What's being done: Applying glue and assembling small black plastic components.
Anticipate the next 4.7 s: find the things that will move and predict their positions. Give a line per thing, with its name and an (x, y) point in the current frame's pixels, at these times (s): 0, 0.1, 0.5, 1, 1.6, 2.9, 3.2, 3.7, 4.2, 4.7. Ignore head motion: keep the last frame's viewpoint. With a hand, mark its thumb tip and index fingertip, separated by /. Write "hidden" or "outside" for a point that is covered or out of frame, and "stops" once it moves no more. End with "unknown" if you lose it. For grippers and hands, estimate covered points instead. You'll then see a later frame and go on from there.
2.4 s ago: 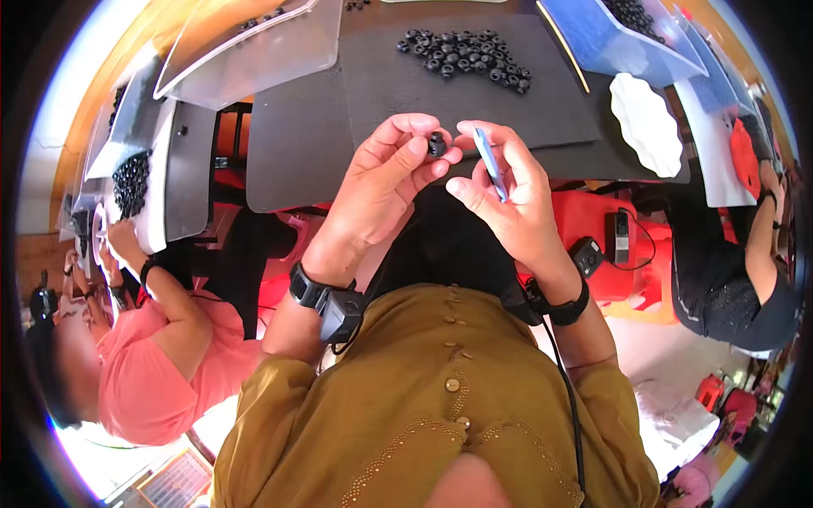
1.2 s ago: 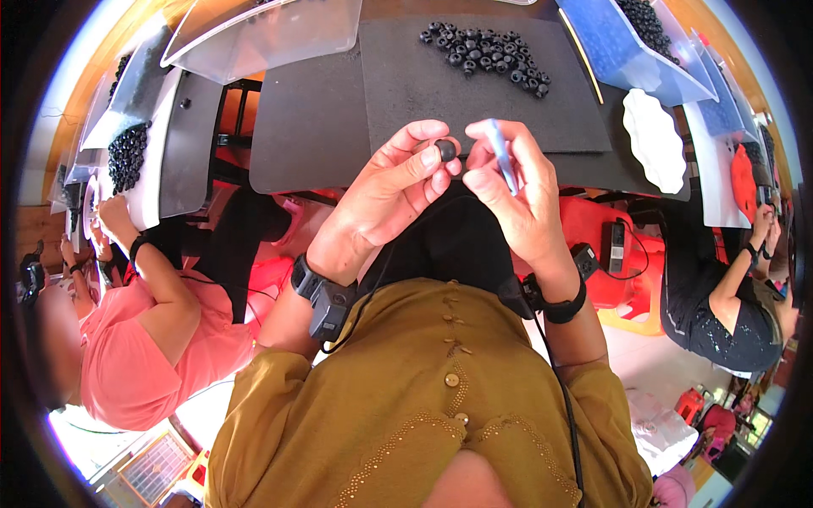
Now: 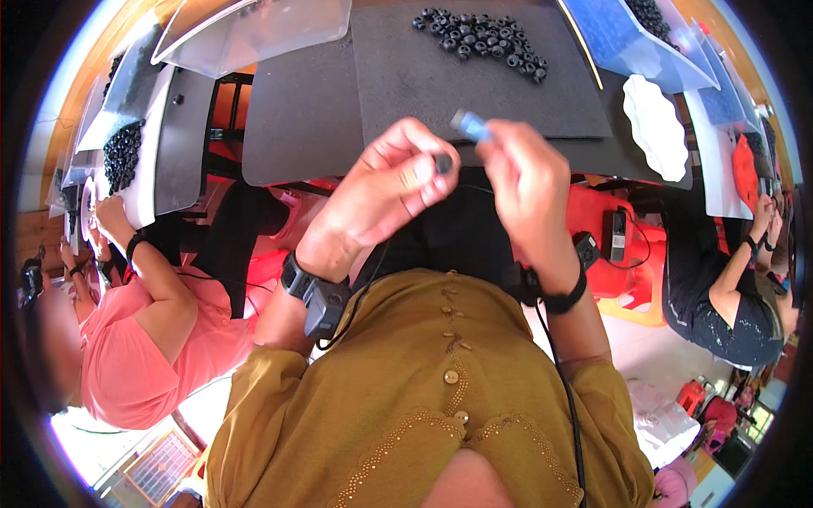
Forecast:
blue utility knife: (473, 127) (516, 101) (487, 128) (499, 144) (520, 144) (598, 237) (600, 213) (569, 215) (630, 225) (692, 248)
small black plastic cap: (442, 163) (457, 182) (449, 148) (452, 139) outside hidden hidden hidden hidden hidden
small black plastic cap: hidden hidden hidden hidden hidden (348, 26) (335, 49) (334, 84) (357, 139) hidden
left hand: (425, 162)/(438, 150) (447, 195)/(457, 177) (425, 149)/(441, 136) (431, 134)/(440, 129) outside (337, 27)/(347, 13) (322, 52)/(334, 32) (324, 87)/(330, 67) (342, 137)/(360, 122) (498, 268)/(501, 277)
right hand: (484, 141)/(490, 135) (519, 115)/(518, 117) (469, 145)/(462, 135) (478, 161)/(469, 140) (521, 154)/(515, 149) (602, 220)/(610, 212) (592, 214)/(608, 220) (564, 216)/(558, 218) (616, 228)/(609, 233) (707, 216)/(697, 202)

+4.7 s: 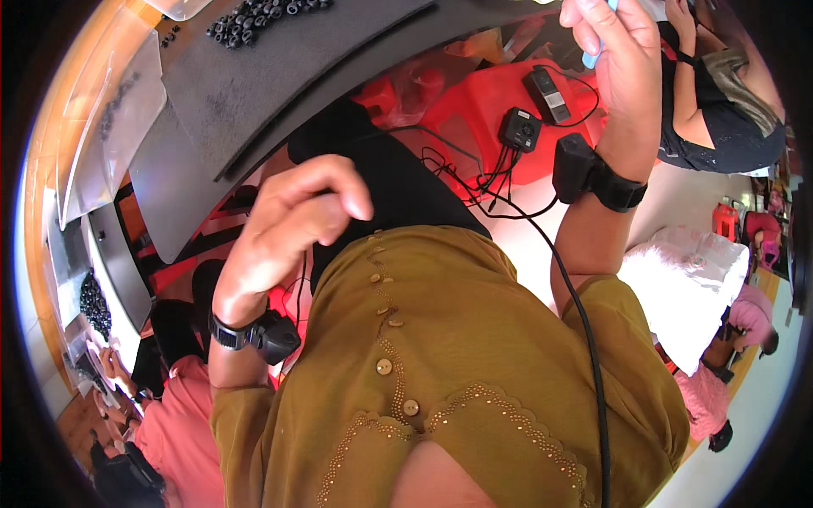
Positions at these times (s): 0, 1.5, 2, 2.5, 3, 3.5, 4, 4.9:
blue utility knife: (597, 38) (615, 51) hidden hidden hidden (261, 100) (244, 54) (223, 30)
small black plastic cap: hidden hidden hidden hidden hidden (217, 188) (203, 79) (195, 57)
left hand: (340, 210)/(357, 215) (572, 199)/(574, 185) (558, 293)/(550, 282) (488, 230)/(501, 214) (252, 172)/(265, 161) (219, 188)/(225, 159) (201, 79)/(210, 55) (186, 69)/(188, 52)
right hand: outside (601, 50)/(592, 49) unknown

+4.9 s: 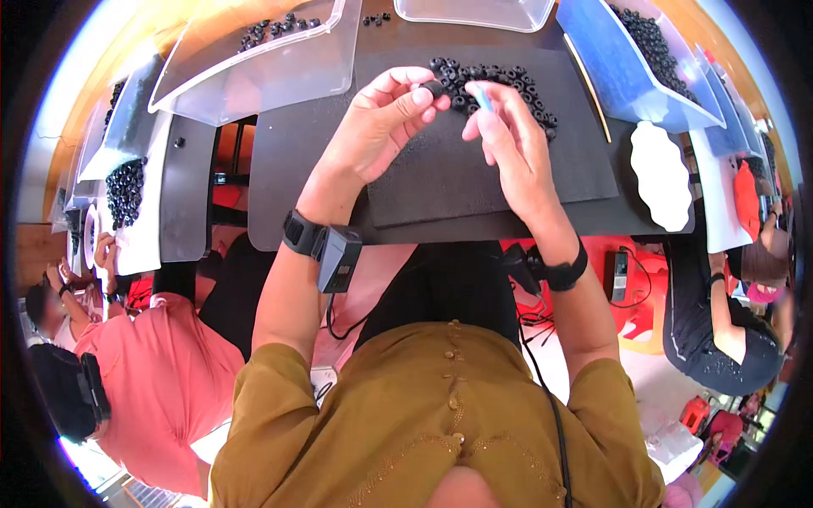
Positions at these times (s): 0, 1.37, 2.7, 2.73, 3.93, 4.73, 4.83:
blue utility knife: (484, 100) hidden (492, 141) (493, 142) hidden (484, 129) (474, 129)
small black plastic cap: (432, 89) (419, 100) (384, 92) (384, 93) hidden (432, 121) (429, 118)
left hand: (418, 93)/(427, 75) (400, 94)/(418, 83) (377, 77)/(400, 67) (378, 78)/(398, 69) (309, 146)/(363, 107) (424, 125)/(424, 92) (420, 124)/(423, 92)
right hand: (480, 116)/(471, 101) (503, 100)/(506, 95) (461, 122)/(469, 120) (463, 122)/(471, 120) (499, 112)/(485, 102) (450, 138)/(457, 106) (443, 138)/(448, 107)

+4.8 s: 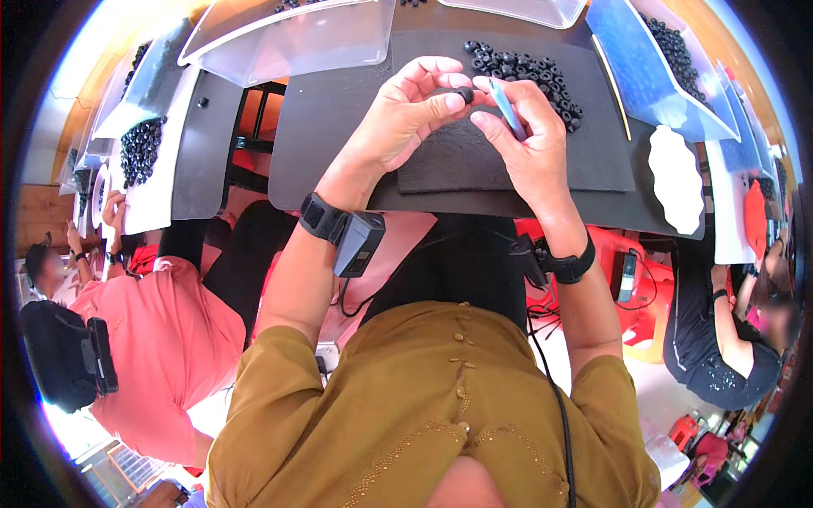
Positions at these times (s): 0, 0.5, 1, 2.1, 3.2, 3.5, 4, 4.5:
blue utility knife: (507, 109) (524, 113) (495, 132) (482, 143) (502, 129) (526, 126) (563, 127) (583, 132)
small black plastic cap: (464, 95) (468, 102) (448, 109) (454, 129) (473, 153) (494, 153) hidden hidden
left hand: (455, 100)/(459, 71) (452, 102)/(459, 87) (430, 112)/(440, 95) (438, 129)/(445, 116) (464, 157)/(463, 147) (475, 141)/(468, 131) outside (471, 61)/(483, 43)
right hand: (476, 115)/(484, 86) (484, 106)/(494, 99) (490, 142)/(492, 129) (486, 156)/(491, 138) (476, 154)/(474, 141) (499, 133)/(495, 132) (547, 133)/(541, 132) (565, 134)/(553, 130)

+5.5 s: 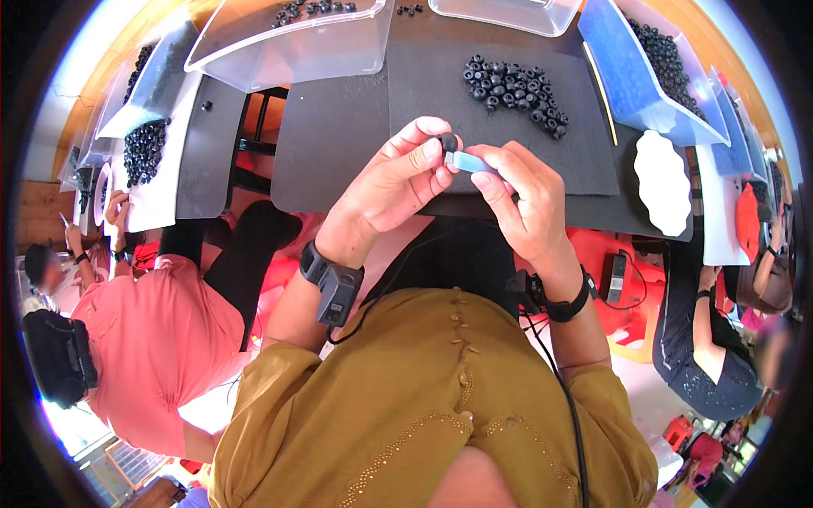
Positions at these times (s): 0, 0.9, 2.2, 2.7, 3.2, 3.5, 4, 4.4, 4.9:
blue utility knife: (473, 164) (506, 134) (478, 167) (516, 135) (492, 154) (504, 134) (479, 174) (478, 173) (505, 151)
small black plastic cap: (447, 142) (462, 164) (450, 150) (439, 161) (457, 176) (458, 160) (451, 155) (451, 157) (444, 170)
left hand: (428, 144)/(442, 127) (442, 162)/(456, 152) (426, 147)/(443, 141) (427, 162)/(435, 152) (449, 177)/(448, 166) (444, 164)/(451, 154) (435, 157)/(443, 141) (436, 160)/(440, 145) (430, 171)/(438, 161)
right hand: (476, 174)/(477, 157) (505, 147)/(507, 136) (483, 178)/(486, 162) (496, 153)/(499, 133) (468, 170)/(461, 160) (497, 151)/(486, 151) (486, 185)/(491, 173) (484, 185)/(490, 176) (486, 167)/(491, 153)

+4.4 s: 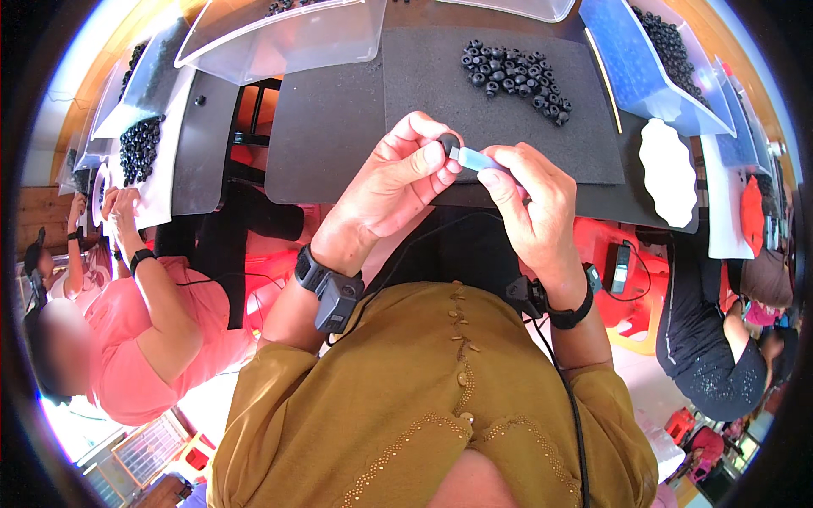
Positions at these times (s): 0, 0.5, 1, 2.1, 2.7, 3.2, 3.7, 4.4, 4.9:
blue utility knife: (478, 160) (506, 137) (491, 128) (562, 134) (491, 152) (484, 152) (482, 153) (491, 137) (525, 153)
small black plastic cap: (448, 144) (441, 157) (456, 163) hidden hidden hidden hidden hidden hidden
small black plastic cap: hidden hidden hidden (470, 62) (452, 122) (457, 134) (455, 136) (462, 156) (473, 134)
left hand: (432, 147)/(436, 131) (426, 158)/(435, 148) (440, 162)/(444, 149) (465, 66)/(474, 55) (436, 125)/(449, 106) (435, 135)/(450, 119) (436, 137)/(448, 121) (449, 155)/(455, 145) (457, 135)/(464, 128)
right hand: (484, 173)/(491, 163) (486, 153)/(491, 139) (473, 144)/(469, 143) (542, 139)/(536, 132) (496, 165)/(496, 145) (491, 165)/(493, 146) (492, 166)/(491, 150) (467, 158)/(463, 139) (515, 161)/(512, 149)

